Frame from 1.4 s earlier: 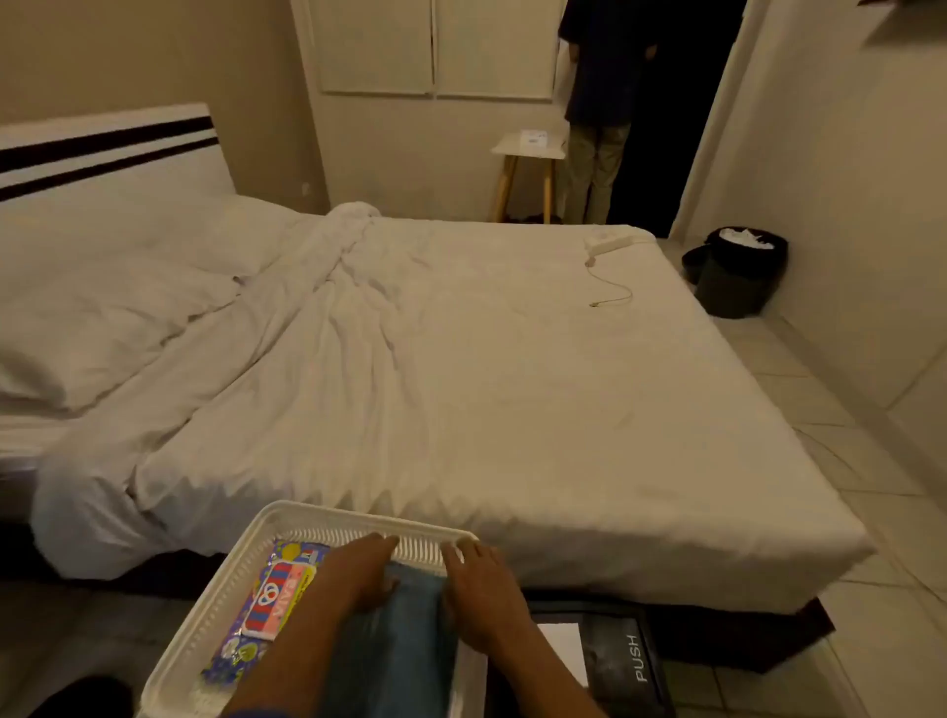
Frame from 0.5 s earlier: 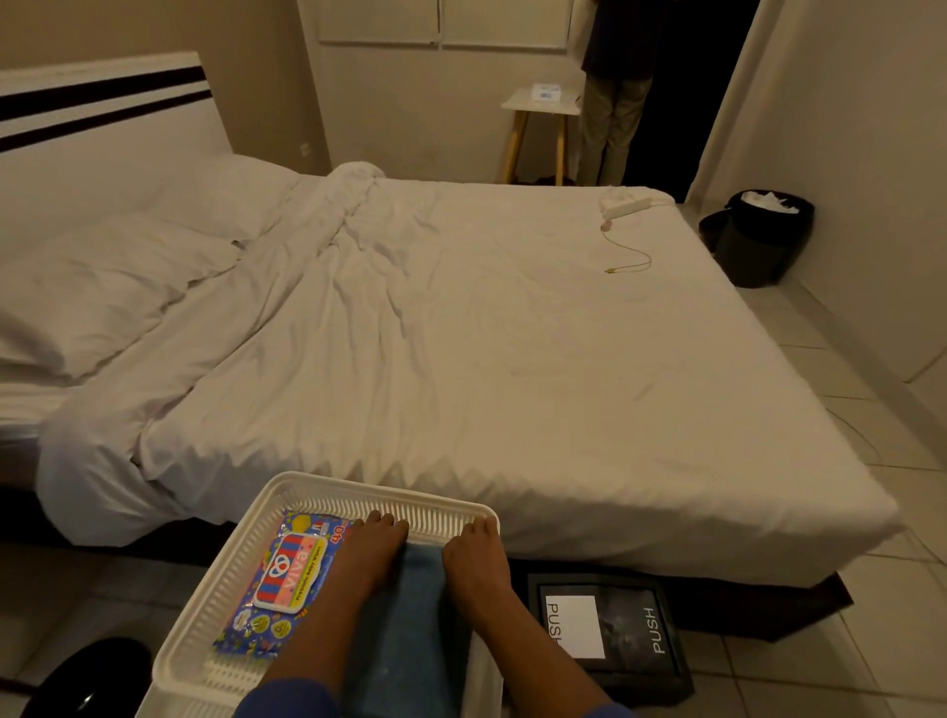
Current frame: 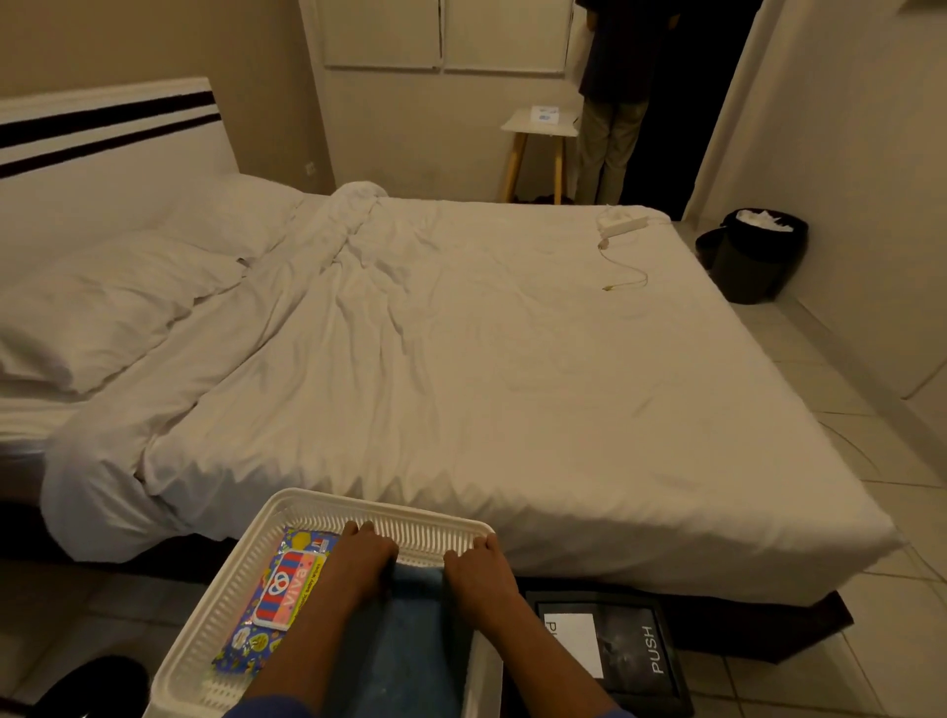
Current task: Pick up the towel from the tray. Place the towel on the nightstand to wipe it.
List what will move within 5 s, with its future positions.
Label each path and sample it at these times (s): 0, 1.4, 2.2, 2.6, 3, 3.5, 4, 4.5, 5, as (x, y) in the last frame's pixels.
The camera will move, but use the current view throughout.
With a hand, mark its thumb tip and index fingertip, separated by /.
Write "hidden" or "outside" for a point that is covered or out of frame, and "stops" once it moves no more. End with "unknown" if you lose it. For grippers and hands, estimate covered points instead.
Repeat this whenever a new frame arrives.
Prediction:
folded blue towel: (402, 645) (723, 641) (738, 590) (686, 651) (670, 671) (663, 651) (654, 650) stops
left hand: (386, 577)/(382, 557) (580, 520)/(581, 499) (628, 537)/(642, 535) (605, 676)/(616, 671) (582, 626)/(566, 588) (566, 617)/(555, 586) (576, 624)/(566, 587) stops
right hand: (462, 577)/(461, 558) (747, 525)/(736, 524) (762, 574)/(745, 562) (735, 695)/(720, 671) (685, 659)/(680, 626) (590, 636)/(616, 587) (607, 637)/(621, 592) (607, 618)/(619, 580) (607, 630)/(619, 591)

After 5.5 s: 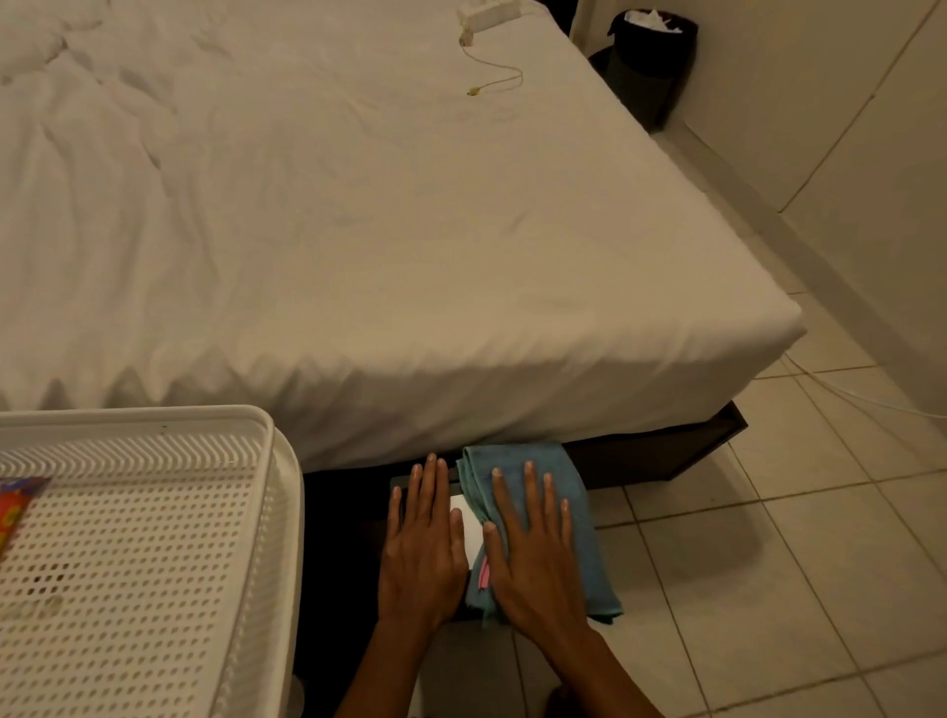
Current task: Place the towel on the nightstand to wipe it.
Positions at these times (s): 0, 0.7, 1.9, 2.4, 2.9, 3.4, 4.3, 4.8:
folded blue towel: (536, 530) (540, 525) (545, 521) (543, 526) (546, 513) stops
right hand: (493, 521)/(506, 472) (496, 516)/(508, 464) (509, 503)/(523, 455) (500, 516)/(512, 469) (504, 494)/(518, 446) (508, 510)/(519, 459) (516, 504)/(525, 455) (517, 512)/(529, 464)

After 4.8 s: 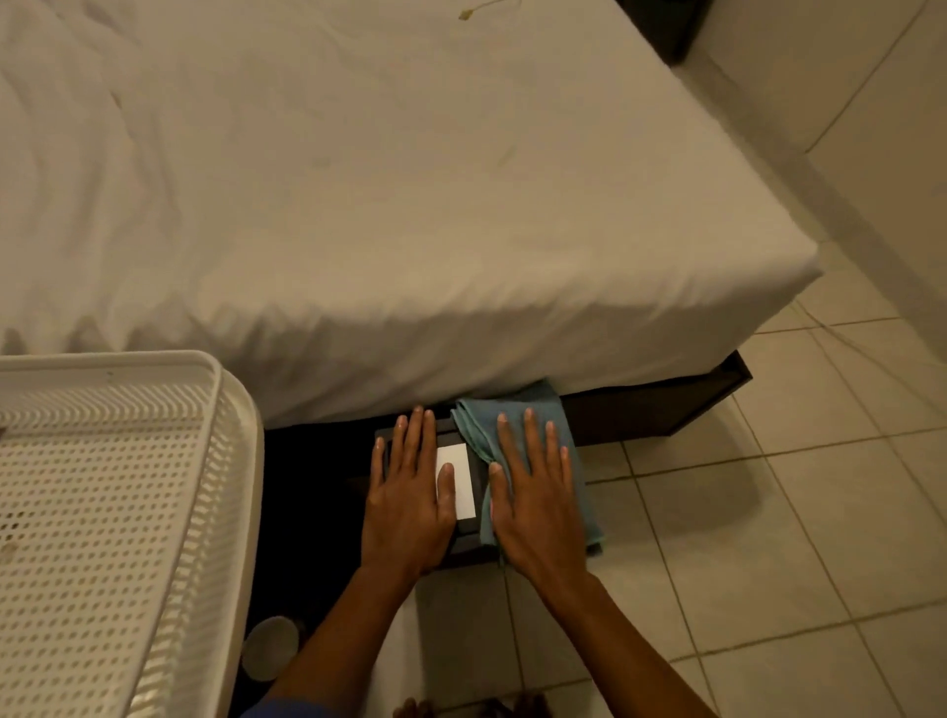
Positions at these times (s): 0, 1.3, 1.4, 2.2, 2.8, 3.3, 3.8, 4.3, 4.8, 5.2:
folded blue towel: (528, 471) (533, 466) (534, 468) (528, 465) (530, 464) (528, 490) (533, 474) (525, 476) (532, 460) (535, 459)
right hand: (498, 465)/(513, 416) (504, 449)/(511, 402) (506, 445)/(514, 398) (498, 469)/(505, 420) (501, 459)/(512, 412) (494, 494)/(509, 443) (504, 447)/(517, 403) (491, 489)/(504, 438) (504, 460)/(514, 412) (501, 436)/(505, 391)

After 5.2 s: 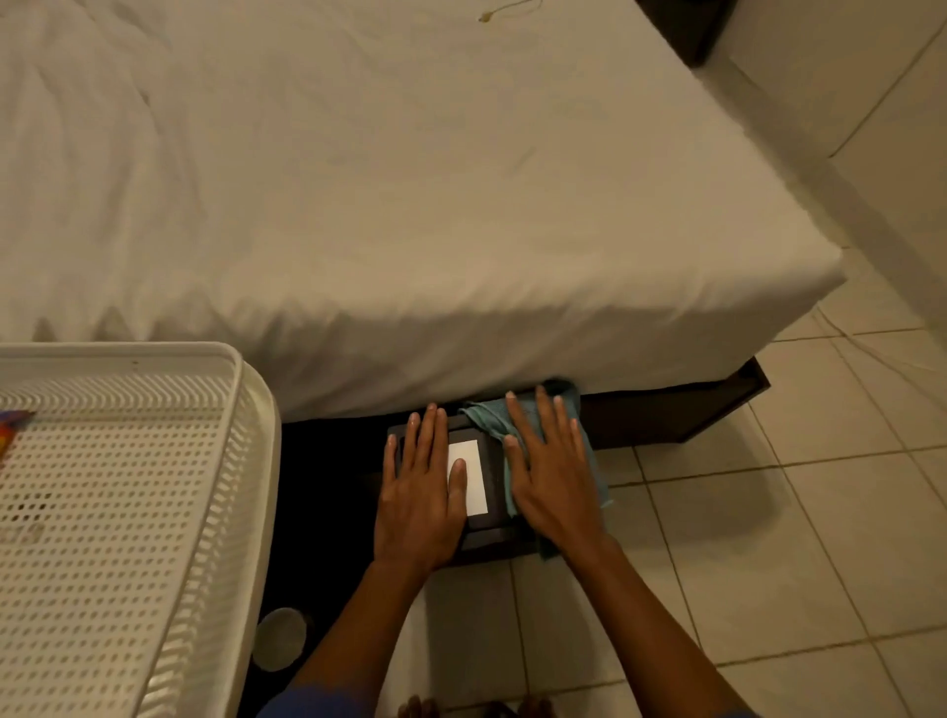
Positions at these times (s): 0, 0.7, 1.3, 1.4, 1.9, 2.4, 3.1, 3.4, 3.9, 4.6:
folded blue towel: (546, 460) (562, 496) (551, 461) (556, 469) (555, 487) (535, 468) stops
right hand: (512, 436)/(518, 392) (567, 526)/(590, 473) (553, 446)/(569, 402) (561, 467)/(578, 423) (530, 494)/(538, 448) (493, 474)/(489, 427) (503, 486)/(507, 437) (502, 447)/(515, 401) (513, 452)/(536, 404) (499, 447)/(507, 396)

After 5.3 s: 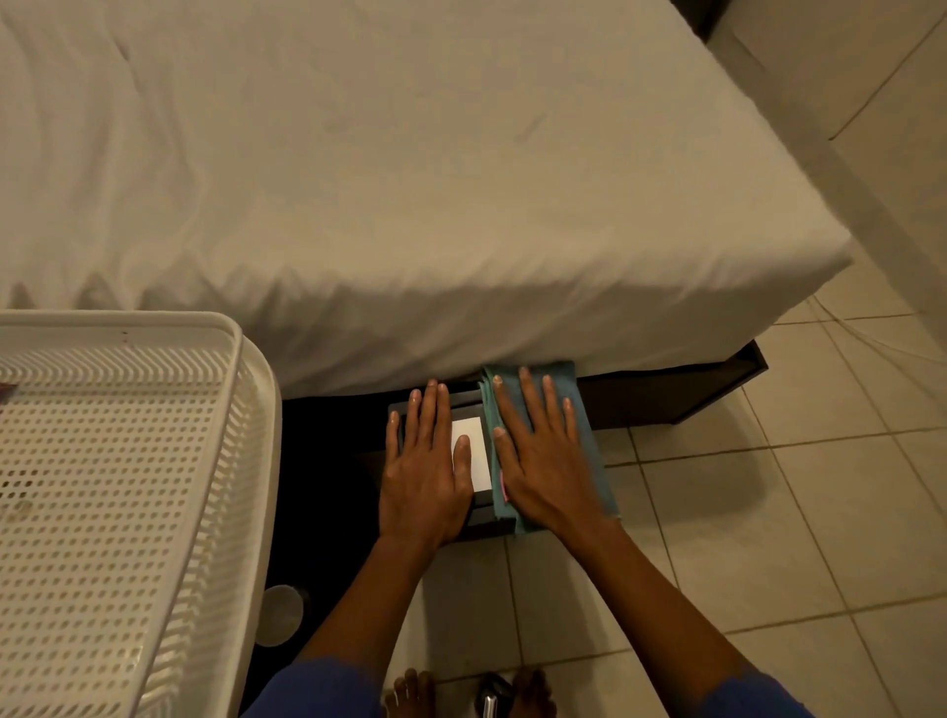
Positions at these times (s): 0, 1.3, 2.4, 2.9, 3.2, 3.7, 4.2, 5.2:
right hand: (499, 429)/(507, 378) (499, 418)/(509, 367) (491, 438)/(499, 387) (497, 456)/(507, 402) (507, 423)/(515, 374) (517, 452)/(529, 399) (519, 426)/(530, 376) (532, 441)/(546, 392)

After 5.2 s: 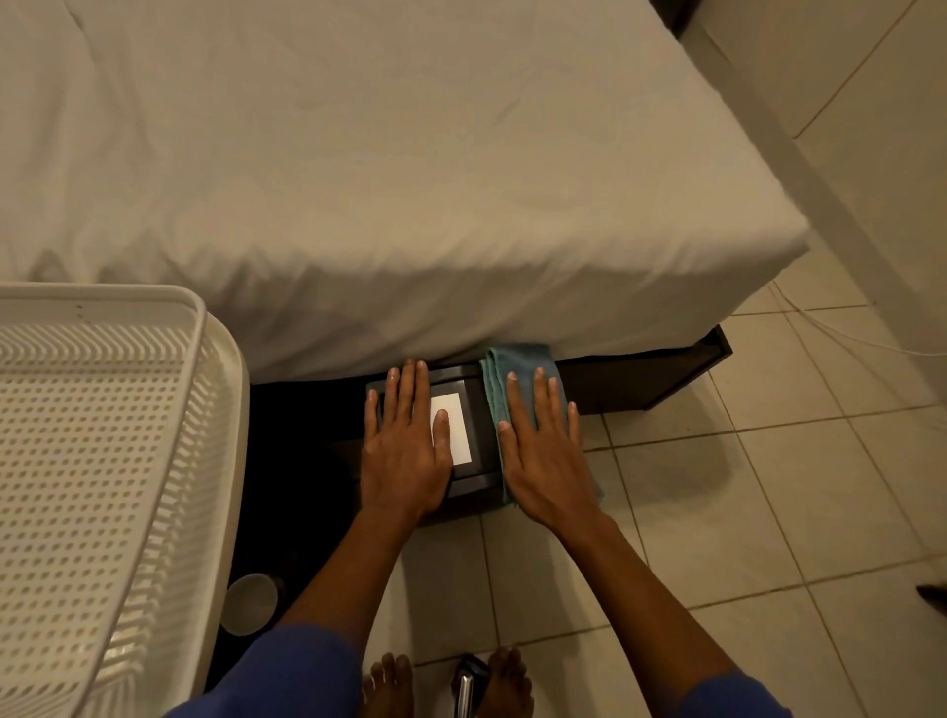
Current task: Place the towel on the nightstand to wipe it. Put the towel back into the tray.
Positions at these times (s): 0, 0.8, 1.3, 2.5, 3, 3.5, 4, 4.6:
folded blue towel: (534, 425) (534, 454) (532, 439) (531, 443) (539, 440) (580, 426) (648, 321) outside
left hand: (439, 412)/(416, 365) (446, 418)/(428, 367) (444, 412)/(425, 364) (491, 386)/(493, 375) (492, 389)/(479, 368) (497, 372)/(500, 360) (427, 216)/(450, 187) unknown
right hand: (505, 421)/(519, 373) (491, 445)/(505, 400) (489, 443)/(501, 393) (556, 374)/(544, 383) (571, 377)/(570, 373) (644, 355)/(633, 334) (868, 199)/(859, 130) outside

